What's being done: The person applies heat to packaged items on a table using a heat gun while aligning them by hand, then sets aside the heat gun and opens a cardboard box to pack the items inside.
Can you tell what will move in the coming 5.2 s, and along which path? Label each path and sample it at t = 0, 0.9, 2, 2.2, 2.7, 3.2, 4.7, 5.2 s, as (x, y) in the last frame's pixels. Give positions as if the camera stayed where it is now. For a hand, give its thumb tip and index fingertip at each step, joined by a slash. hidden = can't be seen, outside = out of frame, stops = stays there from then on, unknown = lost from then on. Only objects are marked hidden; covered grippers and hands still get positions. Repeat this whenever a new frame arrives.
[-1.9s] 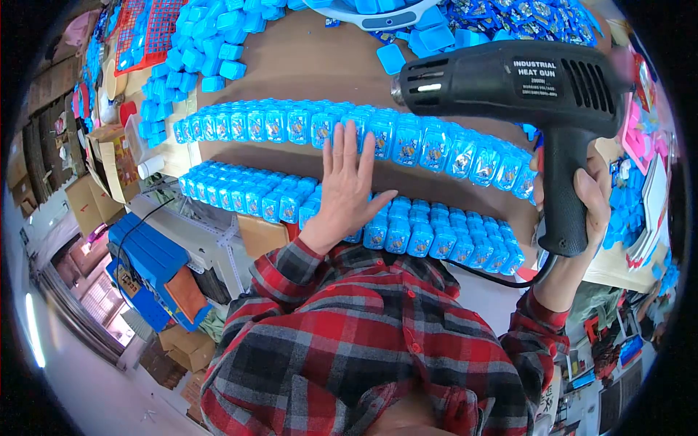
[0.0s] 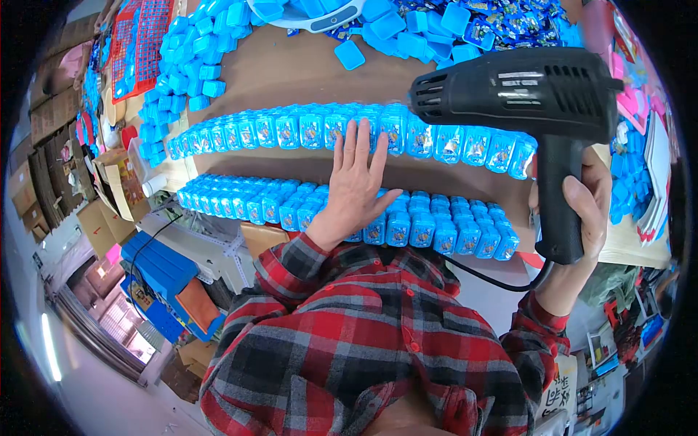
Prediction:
black heat gun: (542, 111) (563, 163) (577, 148) (575, 144) (569, 130) (600, 192) (617, 168) (615, 165)
left hand: (396, 190)/(389, 136) (429, 211)/(447, 156) (431, 204)/(453, 153) (431, 204)/(453, 154) (431, 205)/(455, 153) (466, 217)/(514, 175) (475, 199)/(521, 171) (476, 196)/(521, 171)
right hand: (571, 178)/(553, 138) (582, 230)/(565, 192) (588, 210)/(586, 172) (588, 208)/(583, 170) (579, 196)/(573, 160) (600, 254)/(595, 216) (631, 236)/(630, 195) (632, 237)/(628, 191)

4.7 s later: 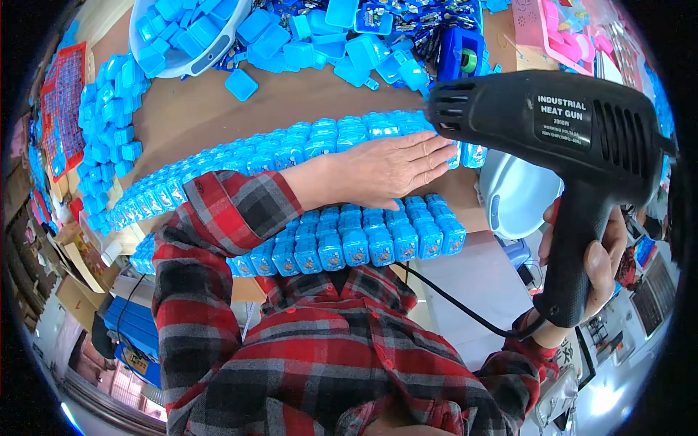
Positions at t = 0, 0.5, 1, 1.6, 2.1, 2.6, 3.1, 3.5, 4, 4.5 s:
black heat gun: (567, 147) (564, 144) (588, 152) (599, 157) (601, 160) (590, 151) (581, 148) (581, 151) (555, 142) (570, 157)
left hand: (400, 208)/(446, 166) (400, 205)/(447, 166) (438, 213)/(485, 174) (434, 202)/(480, 162) unknown
right hand: (596, 238)/(590, 174) (598, 240)/(587, 170) (611, 240)/(599, 183) (622, 231)/(614, 186) (621, 224)/(616, 187) (613, 224)/(603, 180) (605, 236)/(594, 177) (606, 243)/(600, 182) (591, 249)/(576, 168) (594, 252)/(585, 181)

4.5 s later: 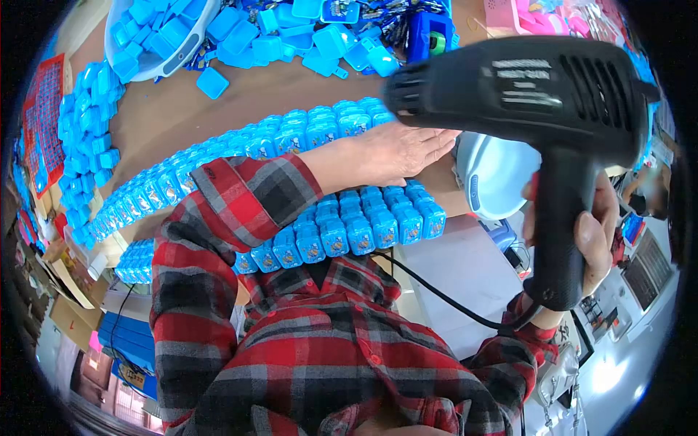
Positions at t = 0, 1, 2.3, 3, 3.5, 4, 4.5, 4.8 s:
black heat gun: (543, 118) (542, 87) (505, 183) (410, 322) (333, 349) (462, 330) (289, 330) (184, 332)
left hand: (408, 177)/(449, 143) (420, 158)/(452, 139) (409, 259)/(432, 233) (337, 350)/(345, 329) (302, 335)/(299, 321) (317, 326)/(315, 311) (275, 313)/(270, 305) (243, 320)/(240, 313)
right hand: (581, 210)/(563, 143) (558, 158)/(546, 106) (521, 276)/(505, 206) (396, 352)/(410, 327) (337, 368)/(344, 350) (445, 340)/(453, 329) (304, 347)/(311, 332) (211, 350)/(205, 334)

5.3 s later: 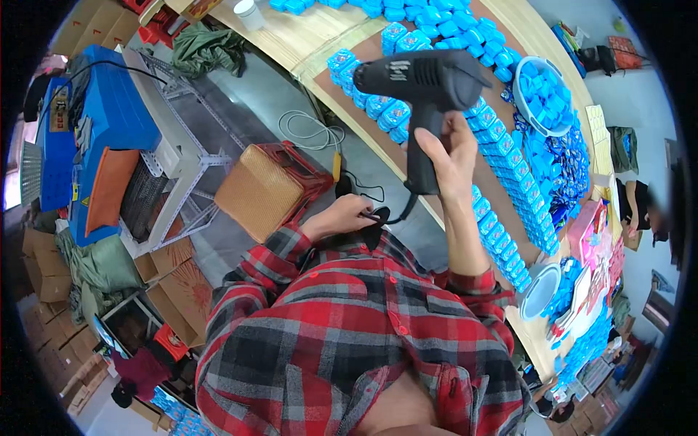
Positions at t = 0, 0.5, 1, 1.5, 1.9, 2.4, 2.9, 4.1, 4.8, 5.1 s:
black heat gun: (425, 89) (400, 160) (357, 156) (472, 308) (498, 343) (535, 274) (546, 242) (520, 121) (555, 177) (506, 89)
left hand: (371, 221)/(366, 215) (347, 219)/(347, 207) (344, 219)/(348, 209) (368, 253)/(367, 241) (368, 264)/(369, 251) (363, 259)/(363, 247) (361, 250)/(359, 238) (362, 212)/(362, 204) (366, 207)/(364, 198) (361, 203)/(362, 192)
right hand: (421, 136)/(431, 121) (389, 198)/(407, 167) (360, 204)/(378, 175) (439, 317)/(457, 314) (476, 344)/(487, 345) (513, 290)/(524, 279) (531, 259)/(534, 249) (533, 139)/(522, 137) (564, 181)/(551, 186) (523, 96)/(506, 100)

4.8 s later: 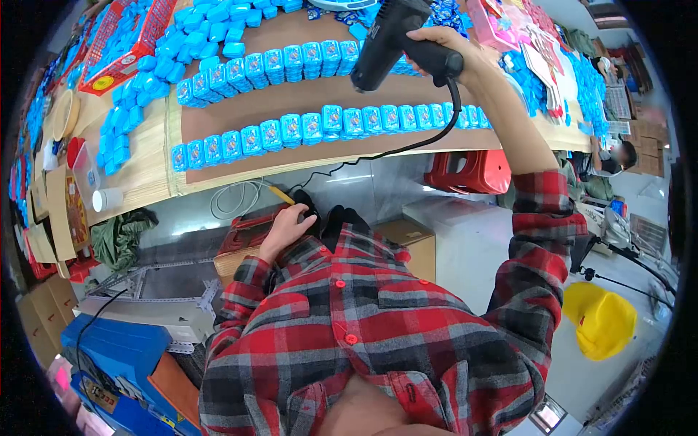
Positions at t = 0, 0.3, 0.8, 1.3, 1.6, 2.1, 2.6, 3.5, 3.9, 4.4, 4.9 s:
black heat gun: (399, 37) (269, 41) (161, 86) (382, 31) (489, 58) (497, 61) (523, 73) (517, 66) (508, 55) (350, 116) (472, 76)
left hand: (313, 219)/(307, 213) (308, 220)/(301, 211) (269, 198)/(245, 185) (359, 216)/(357, 209) (388, 214)/(385, 210) (414, 204)/(409, 201) (433, 197)/(429, 190) (432, 196)/(425, 192) (409, 208)/(404, 202) (395, 227)/(368, 176) (398, 239)/(396, 220)
right hand: (410, 32)/(407, 46) (284, 30)/(283, 45) (168, 80)/(177, 88) (390, 38)/(392, 42) (490, 60)/(490, 63) (503, 65)/(499, 66) (528, 76)/(524, 78) (527, 73)/(520, 74) (525, 78)/(503, 69) (393, 142)/(359, 136) (467, 99)/(467, 91)

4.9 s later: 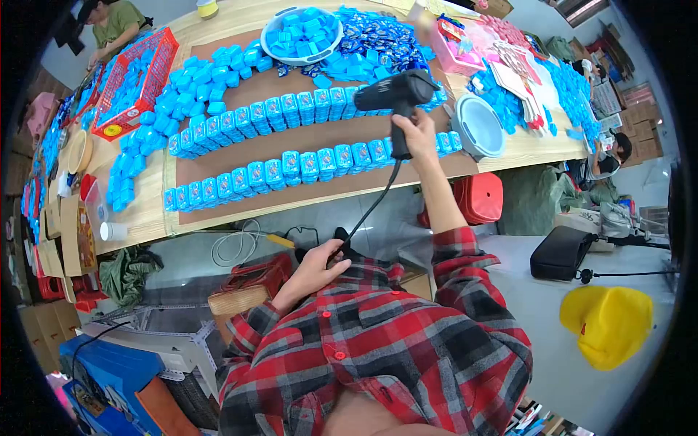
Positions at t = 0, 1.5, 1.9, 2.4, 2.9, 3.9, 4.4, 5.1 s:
black heat gun: (399, 98) (270, 145) (225, 168) (199, 192) (180, 200) (137, 130) (179, 139) (143, 210)
left hand: (346, 264)/(344, 247) (313, 226)/(276, 188) (280, 241)/(243, 202) (259, 254)/(215, 220) (244, 255)/(192, 232) (296, 278)/(296, 282) (233, 271)/(245, 270) (225, 295)/(234, 293)
right hand: (396, 120)/(399, 113) (303, 167)/(286, 161) (260, 190)/(243, 185) (232, 213)/(220, 203) (213, 223)/(202, 205) (169, 134)/(160, 129) (212, 153)/(202, 141) (176, 232)/(162, 212)

